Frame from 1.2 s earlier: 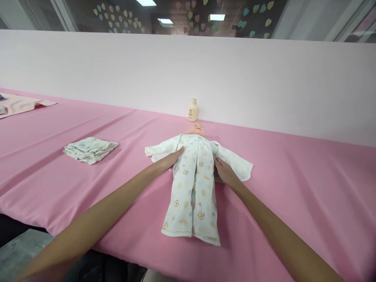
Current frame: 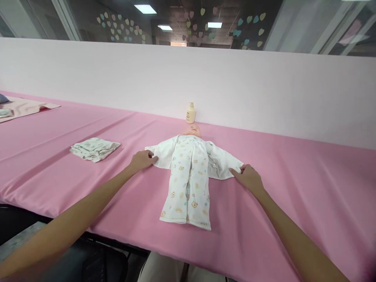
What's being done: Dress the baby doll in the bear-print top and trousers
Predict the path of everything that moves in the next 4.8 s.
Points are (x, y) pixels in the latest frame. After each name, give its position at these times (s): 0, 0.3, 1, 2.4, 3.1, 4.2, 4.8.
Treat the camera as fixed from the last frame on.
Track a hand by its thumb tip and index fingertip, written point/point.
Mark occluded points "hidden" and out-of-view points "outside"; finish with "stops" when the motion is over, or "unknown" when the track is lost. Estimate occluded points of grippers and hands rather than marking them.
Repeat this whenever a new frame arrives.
left hand: (157, 158)/(151, 159) (161, 145)/(157, 146) (187, 160)/(187, 156) (168, 147)/(167, 155) (168, 148)/(166, 154) (174, 153)/(172, 156) (173, 154)/(168, 154)
right hand: (231, 169)/(240, 171) (231, 170)/(243, 171) (231, 168)/(241, 170) (229, 154)/(234, 158) (197, 138)/(201, 143) (208, 171)/(209, 167) (210, 178)/(214, 183)

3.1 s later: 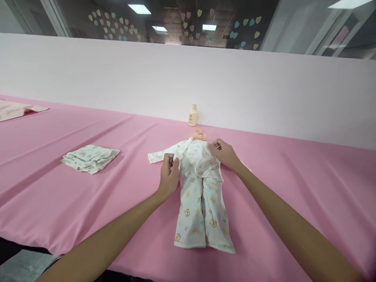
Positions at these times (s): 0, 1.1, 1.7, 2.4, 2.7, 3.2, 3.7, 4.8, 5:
left hand: (178, 157)/(176, 163) (186, 163)/(182, 166) (183, 163)/(179, 164) (178, 182)/(171, 177) (178, 176)/(175, 177) (180, 176)/(178, 166) (175, 156)/(173, 162) (200, 144)/(192, 145) (202, 140)/(197, 143)
right hand: (208, 144)/(212, 149) (222, 181)/(223, 177) (223, 188)/(229, 194) (220, 187)/(226, 192) (218, 184)/(225, 192) (221, 186)/(231, 193) (199, 172)/(209, 171) (214, 164)/(221, 168) (213, 163)/(219, 168)

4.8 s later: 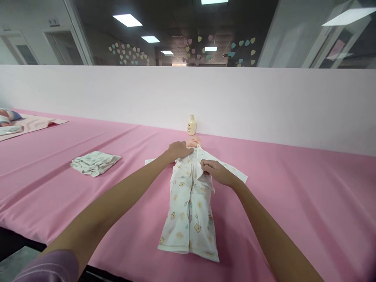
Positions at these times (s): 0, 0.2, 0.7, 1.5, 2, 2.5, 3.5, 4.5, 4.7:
left hand: (193, 151)/(186, 151) (195, 147)/(190, 150) (191, 154)/(190, 155) (192, 163)/(191, 163) (191, 160)/(190, 162) (191, 160)/(190, 161) (190, 162)/(189, 162) (191, 159)/(189, 162) (190, 159)/(189, 162)
right hand: (203, 168)/(210, 172) (202, 167)/(208, 172) (203, 164)/(208, 169) (193, 157)/(198, 164) (194, 159)/(196, 161) (196, 162)/(194, 162) (191, 161)/(194, 162) stops

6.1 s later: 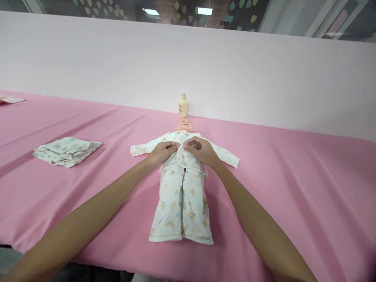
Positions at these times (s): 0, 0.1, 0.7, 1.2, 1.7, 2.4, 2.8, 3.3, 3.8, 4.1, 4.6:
left hand: (183, 148)/(182, 148) (183, 148)/(182, 147) (186, 147)/(183, 147) (183, 146)/(183, 147) (185, 148)/(182, 148) (182, 147)/(182, 149) (180, 145)/(178, 145) (176, 162)/(178, 150) (172, 164)/(174, 163) (173, 165)/(174, 164) (181, 161)/(181, 163)
right hand: (184, 147)/(185, 146) (184, 146)/(185, 146) (182, 148)/(185, 144) (180, 149)/(185, 145) (180, 149)/(185, 145) (182, 147)/(182, 144) (183, 145)/(183, 143) (191, 137)/(188, 138) (187, 165)/(184, 162) (196, 151)/(196, 153) (188, 162)/(188, 165)

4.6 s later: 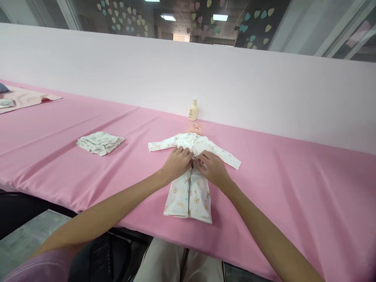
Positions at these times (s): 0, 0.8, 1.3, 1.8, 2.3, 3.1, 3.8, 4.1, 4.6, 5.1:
left hand: (191, 159)/(190, 160) (194, 140)/(194, 139) (197, 141)/(195, 140) (198, 139)/(195, 141) (198, 139)/(194, 142) (200, 141)/(195, 143) (199, 141)/(194, 143) (200, 139)/(195, 142) (197, 140)/(194, 142) (196, 141)/(195, 142)
right hand: (197, 159)/(196, 162) (200, 136)/(200, 136) (198, 138)/(198, 137) (196, 140)/(197, 138) (195, 139)/(199, 137) (196, 140)/(196, 140) stops

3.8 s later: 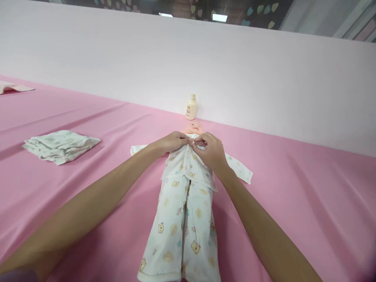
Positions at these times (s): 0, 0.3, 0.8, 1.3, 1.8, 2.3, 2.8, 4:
left hand: (198, 145)/(191, 147) (199, 143)/(193, 146) (195, 144)/(191, 146) (194, 146)/(193, 147) (196, 146)/(192, 147) (195, 143)/(193, 145) (195, 142)/(193, 147) (195, 138)/(190, 144)

